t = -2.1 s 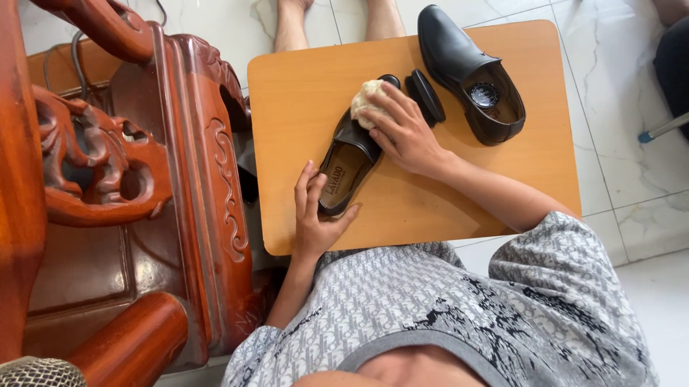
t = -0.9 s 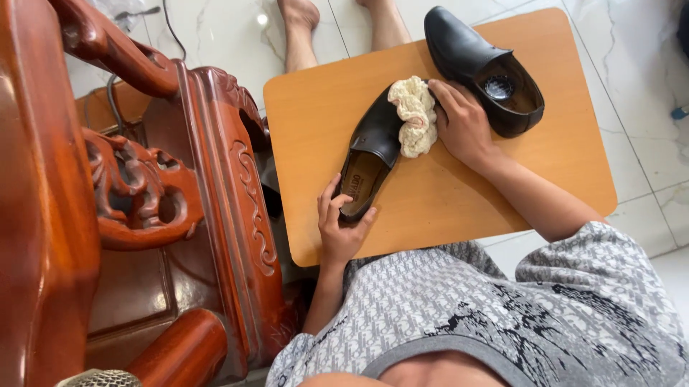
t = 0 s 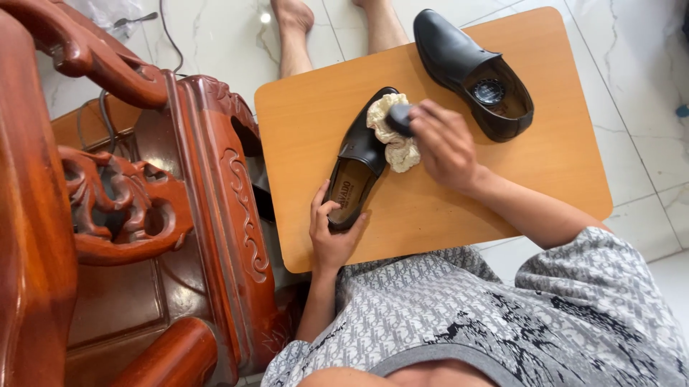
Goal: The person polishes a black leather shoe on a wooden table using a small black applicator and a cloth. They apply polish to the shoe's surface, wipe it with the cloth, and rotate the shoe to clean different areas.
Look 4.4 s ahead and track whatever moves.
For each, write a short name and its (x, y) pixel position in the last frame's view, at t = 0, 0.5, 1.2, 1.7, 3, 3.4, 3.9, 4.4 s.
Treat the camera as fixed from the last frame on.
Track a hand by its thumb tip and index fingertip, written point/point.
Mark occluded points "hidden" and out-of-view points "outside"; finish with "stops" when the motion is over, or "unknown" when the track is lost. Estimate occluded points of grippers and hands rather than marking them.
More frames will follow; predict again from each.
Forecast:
black oval polish applicator: (405, 119) (423, 102) (362, 144) (381, 127) (382, 124) (385, 118) (377, 145) (395, 152)
left hand: (366, 210)/(340, 209) (353, 211)/(324, 207) (364, 210)/(338, 210) stops
right hand: (415, 131)/(409, 121) (421, 116)/(418, 98) (369, 152)/(361, 141) (379, 143)/(373, 137) (380, 144)/(371, 134) (388, 138)/(379, 127) (380, 150)/(365, 129) (395, 159)/(381, 140)

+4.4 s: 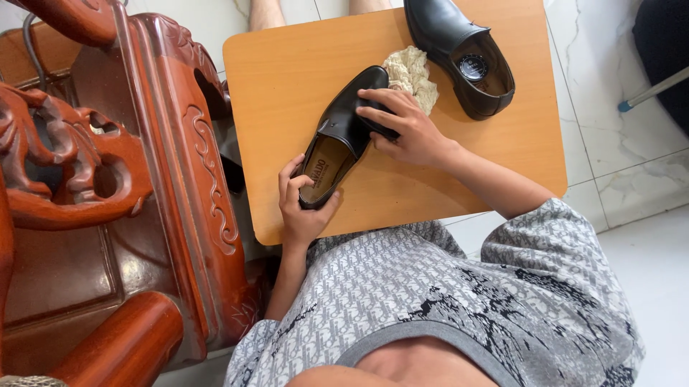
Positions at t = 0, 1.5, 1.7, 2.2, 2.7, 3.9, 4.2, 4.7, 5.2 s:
cream ruffled cloth: (410, 78) (405, 68) (410, 54) (345, 98) (334, 99) (332, 100) (336, 99) (324, 109) (328, 107)
black oval polish applicator: (377, 118) (404, 116) stops
left hand: (338, 188)/(313, 185) (330, 192)/(304, 187) (335, 194)/(307, 188) (336, 187)/(308, 182) (336, 187)/(309, 182) (330, 192)/(304, 173) (329, 192)/(304, 172) (338, 185)/(307, 166) (336, 184)/(309, 165)
right hand: (372, 131)/(358, 109) (402, 99)/(397, 83) (402, 80)/(402, 68) (335, 122)/(328, 105) (337, 125)/(324, 108) (341, 125)/(325, 104) (342, 127)/(327, 105) (333, 131)/(318, 114) (340, 130)/(325, 112)

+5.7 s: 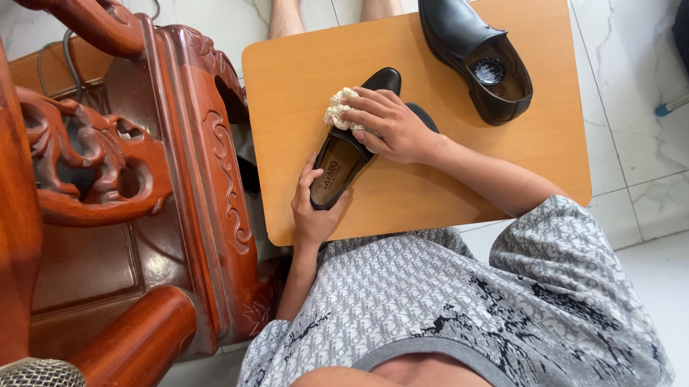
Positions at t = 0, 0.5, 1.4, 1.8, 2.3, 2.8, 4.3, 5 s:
cream ruffled cloth: (343, 110) (342, 106) (349, 96) (327, 125) (336, 109) (362, 77) (303, 175) (318, 166)
left hand: (347, 189)/(321, 171) (347, 190)/(322, 172) (348, 188)/(320, 169) (345, 184)/(316, 166) (347, 190)/(318, 168) (348, 192)/(306, 162) (347, 189)/(290, 168) (339, 189)/(299, 166)
right hand: (357, 134)/(342, 114) (355, 131)/(340, 111) (355, 123)/(343, 104) (340, 138)/(324, 124) (348, 132)/(333, 115) (361, 110)/(355, 87) (293, 205)/(297, 192) (305, 203)/(298, 199)

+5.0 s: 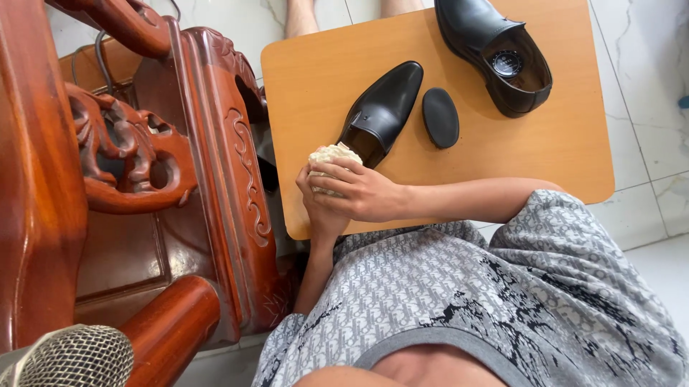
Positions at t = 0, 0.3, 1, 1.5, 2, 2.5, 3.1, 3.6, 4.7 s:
cream ruffled cloth: (334, 161) (334, 162) (340, 172) (340, 178) (325, 182) (335, 183) (333, 191) (338, 184) (352, 185)
left hand: (353, 186)/(314, 163) (346, 182)/(315, 161) (339, 181)/(309, 161) (350, 184)/(314, 162) (356, 190)/(316, 189) (346, 187)/(335, 204) (355, 202)/(337, 209) (351, 201)/(334, 220) (340, 181)/(320, 164)
right hand: (321, 197)/(314, 194) (319, 208)/(314, 207) (342, 230)/(342, 229) (351, 227)/(354, 226) (352, 200)/(341, 189) (353, 197)/(340, 191) (349, 202)/(337, 193) (353, 199)/(342, 188) (365, 203)/(375, 194)

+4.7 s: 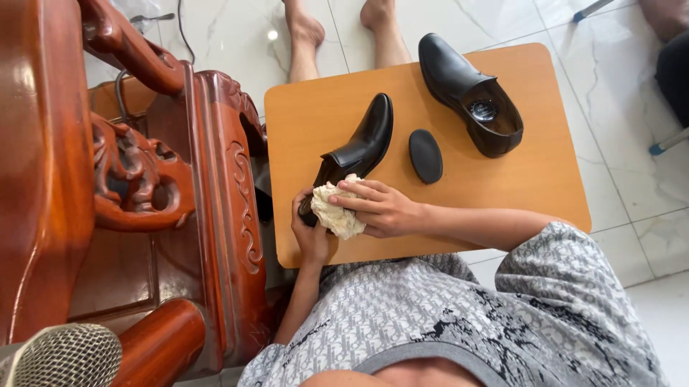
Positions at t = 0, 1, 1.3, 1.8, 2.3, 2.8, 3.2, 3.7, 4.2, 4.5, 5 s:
cream ruffled cloth: (339, 206) (358, 118) (366, 114) (362, 118) (356, 120) (353, 128) (357, 120) (348, 124) (358, 116) (363, 107) (360, 110)
left hand: (330, 204)/(311, 188) (351, 215)/(332, 193) stops
right hand: (352, 223)/(362, 215) (355, 138)/(347, 121) (352, 139)/(346, 124) (354, 140)/(345, 128) (351, 139)/(341, 131) (346, 148)/(334, 141) (354, 141)/(344, 131) (347, 144)/(334, 135) (351, 143)/(339, 135) (357, 133)/(348, 125) (353, 132)/(346, 127)

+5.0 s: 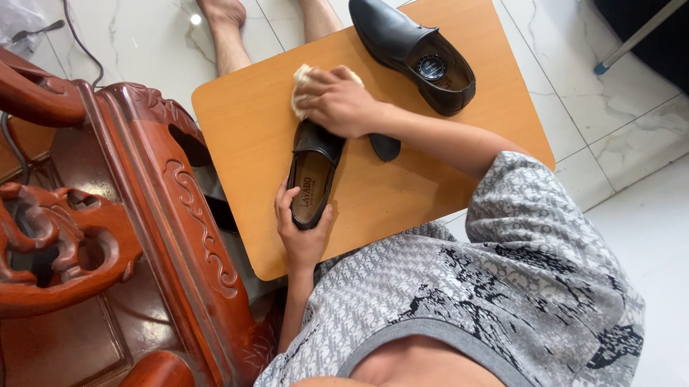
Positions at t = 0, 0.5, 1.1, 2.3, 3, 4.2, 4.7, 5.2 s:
black leather loafer: (317, 152) (321, 156) (321, 141) (311, 134) (317, 146) stops
cream ruffled cloth: (310, 90) (302, 113) (299, 175) (292, 152) (293, 118) (317, 88) (295, 125) (309, 114)
left hand: (330, 203)/(299, 188) (329, 199)/(283, 190) (331, 190)/(275, 195) (317, 191)/(278, 179) (327, 199)/(292, 181) (334, 203)/(293, 181) (332, 200)/(287, 181) (332, 198)/(287, 183)
right hand: (307, 117)/(300, 112) (286, 143)/(297, 146) (287, 212)/(298, 208) (310, 179)/(302, 160) (296, 137)/(291, 139) (312, 123)/(301, 112) (304, 144)/(290, 141) (319, 138)/(300, 127)

